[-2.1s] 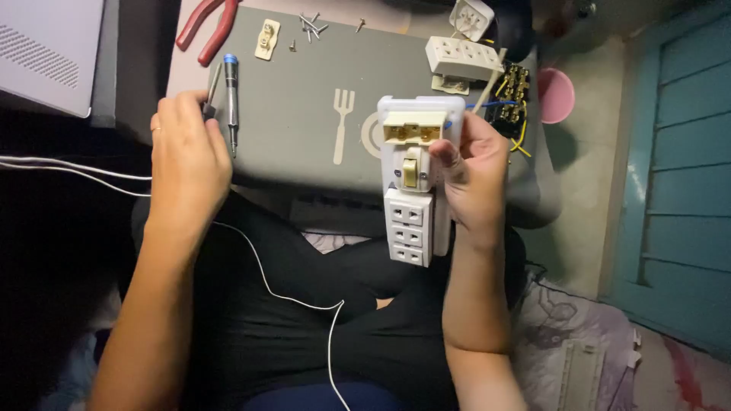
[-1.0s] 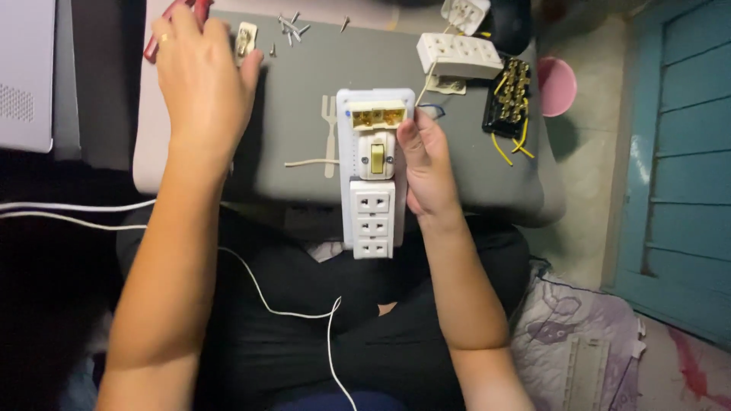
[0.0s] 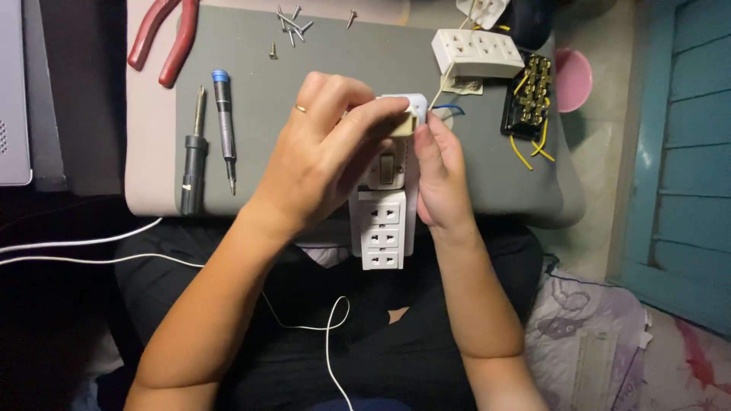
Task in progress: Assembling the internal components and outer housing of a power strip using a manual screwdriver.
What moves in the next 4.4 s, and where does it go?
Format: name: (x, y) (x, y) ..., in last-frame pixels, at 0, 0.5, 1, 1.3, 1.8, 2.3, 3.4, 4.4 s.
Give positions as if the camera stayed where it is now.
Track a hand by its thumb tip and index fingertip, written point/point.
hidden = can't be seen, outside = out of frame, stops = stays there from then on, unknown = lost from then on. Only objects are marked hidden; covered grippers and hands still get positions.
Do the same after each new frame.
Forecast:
white socket board with switch and fuse holder: (385, 183) (387, 185) (387, 187) (388, 187) (389, 187) (389, 190) (441, 182) (433, 225)
small cream fuse cover: (397, 126) (408, 134) (398, 135) (404, 139) (411, 146) (409, 146) (445, 221) (414, 261)
left hand: (383, 124)/(397, 99) (402, 138)/(412, 111) (390, 148)/(381, 121) (394, 149)/(389, 124) (400, 160)/(397, 132) (399, 156)/(399, 132) (422, 218)/(429, 207) (385, 285)/(409, 203)
right hand: (420, 125)/(397, 103) (429, 140)/(393, 108) (412, 135)/(397, 111) (410, 138)/(398, 115) (420, 147)/(400, 115) (417, 144)/(396, 118) (441, 234)/(457, 184) (431, 278)/(460, 221)

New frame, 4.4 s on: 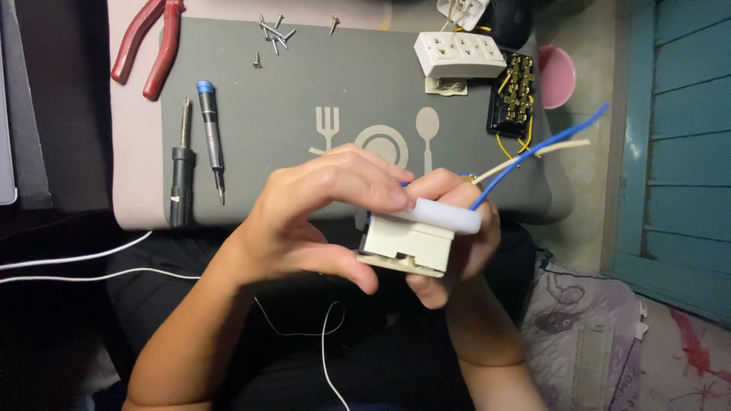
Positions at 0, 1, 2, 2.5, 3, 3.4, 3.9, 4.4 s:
white socket board with switch and fuse holder: (418, 228) (408, 194) (404, 202) (405, 199) (405, 196) (418, 195) (429, 224) (421, 232)
small cream fuse cover: (400, 265) (405, 222) (401, 217) (407, 226) (406, 222) (415, 220) (407, 262) (402, 268)
left hand: (372, 291)/(393, 208) (363, 221)/(380, 193) (367, 213)/(379, 183) (360, 236)/(384, 204) (365, 225)/(384, 198) (365, 224)/(391, 195) (371, 267)/(389, 189) (381, 265)/(382, 229)
right hand: (419, 281)/(446, 223) (399, 244)/(423, 169) (401, 244)/(414, 170) (396, 249)/(418, 168) (397, 240)/(419, 175) (401, 221)/(431, 179) (415, 279)/(455, 225) (407, 282)/(440, 229)

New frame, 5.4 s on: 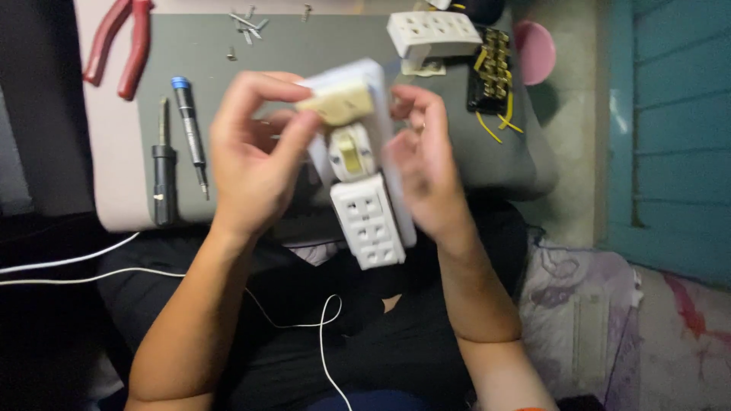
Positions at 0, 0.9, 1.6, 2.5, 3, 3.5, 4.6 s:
white socket board with switch and fuse holder: (356, 166) (632, 356) (566, 334) (530, 319) stops
small cream fuse cover: (339, 106) (667, 333) (594, 302) (534, 283) stops
white perforated mounting plate: (588, 338) (588, 338) hidden (639, 303) (511, 110) (634, 107) (532, 104)
black socket base with yellow wires: (490, 69) (490, 69) (490, 69) (490, 69) (490, 69) (490, 69) (335, 104)
left hand: (315, 112)/(305, 103) (307, 113)/(314, 106) (325, 132)/(329, 127) (286, 117)/(293, 116) (315, 128)/(322, 126) (504, 96)/(484, 60) (303, 134)/(317, 40)
right hand: (387, 147)/(394, 96) (614, 356)/(668, 349) (558, 340)/(590, 315) (616, 304)/(645, 297) (560, 98)/(472, 56) (675, 127)/(641, 58) (576, 97)/(490, 44)

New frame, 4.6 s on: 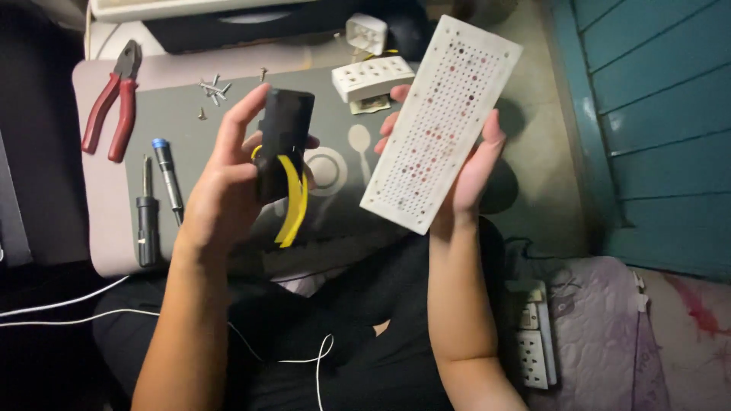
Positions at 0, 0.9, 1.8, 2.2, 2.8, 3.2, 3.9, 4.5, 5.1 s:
white perforated mounting plate: (442, 123) (343, 144) (359, 147) (349, 173) (395, 160) (395, 124) (395, 120) (395, 120) (403, 128)
black socket base with yellow wires: (284, 143) (236, 123) (181, 120) (177, 119) (235, 124) (259, 140) (220, 172) (227, 175) (228, 159)
left hand: (255, 170)/(267, 92) (229, 152)/(230, 82) (175, 151)/(205, 106) (189, 160)/(183, 93) (225, 147)/(250, 117) (252, 170)/(273, 112) (268, 195)/(194, 147) (274, 196)/(204, 148) (274, 197)/(218, 132)
right hand: (492, 112)/(417, 77) (393, 131)/(316, 122) (419, 142)/(333, 120) (378, 142)/(313, 164) (394, 140)/(339, 159) (357, 166)/(371, 74) (404, 186)/(353, 90) (403, 191)/(352, 90) (388, 201)/(359, 92)

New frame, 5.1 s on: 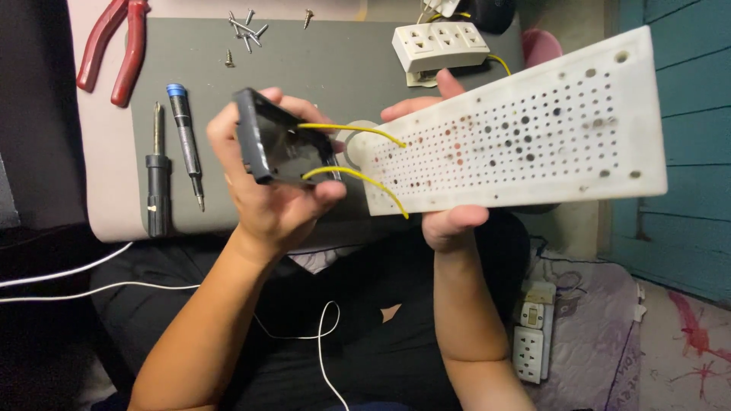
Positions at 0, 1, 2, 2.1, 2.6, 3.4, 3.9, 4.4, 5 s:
white perforated mounting plate: (520, 137) (519, 130) (494, 144) (494, 144) (504, 121) (474, 123) stops
black socket base with yellow wires: (283, 139) (288, 148) (269, 133) (270, 133) (296, 151) (276, 126) (280, 126) (279, 124) (294, 138)
left hand: (336, 193)/(273, 104) (345, 193)/(271, 111) (338, 177)/(253, 102) (338, 176)/(254, 101) (346, 205)/(290, 114) (336, 147)/(261, 80) (335, 147)/(267, 76) (334, 144)/(264, 77) (340, 165)/(290, 90)
right hand: (481, 220)/(447, 76) (503, 212)/(448, 79) (447, 230)/(418, 88) (446, 230)/(417, 88) (480, 191)/(436, 79) (447, 204)/(401, 94) (467, 188)/(398, 95) (455, 195)/(396, 96) (461, 172)/(407, 95)

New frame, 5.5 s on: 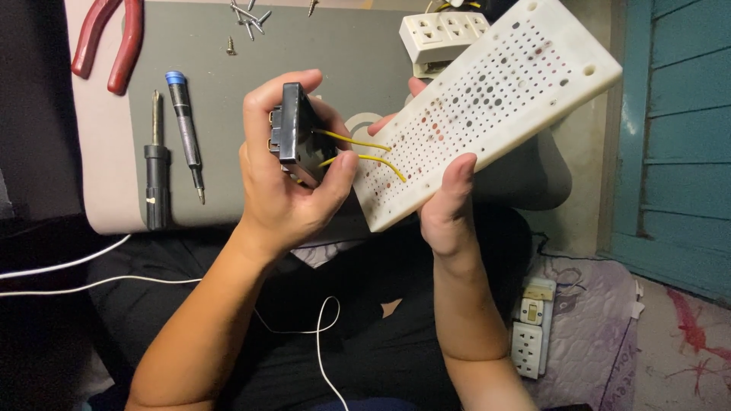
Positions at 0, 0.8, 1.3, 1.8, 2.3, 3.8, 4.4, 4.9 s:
white perforated mounting plate: (483, 111) (485, 110) (485, 111) (490, 109) (479, 112) (465, 102) (468, 97) (504, 96)
black socket base with yellow wires: (302, 132) (306, 136) (303, 136) (321, 150) (376, 159) (382, 157) (384, 157) (411, 157)
left hand: (355, 149)/(309, 83) (361, 154)/(319, 89) (353, 145)/(314, 88) (369, 163)/(341, 105) (403, 191)/(375, 98) (397, 175)/(381, 138) (400, 178)/(382, 138) (397, 187)/(380, 133)
right hand: (469, 159)/(414, 85) (455, 158)/(422, 89) (467, 155)/(416, 87) (449, 166)/(431, 87) (413, 183)/(402, 106) (386, 170)/(404, 114) (392, 168)/(411, 111) (425, 172)/(445, 113)

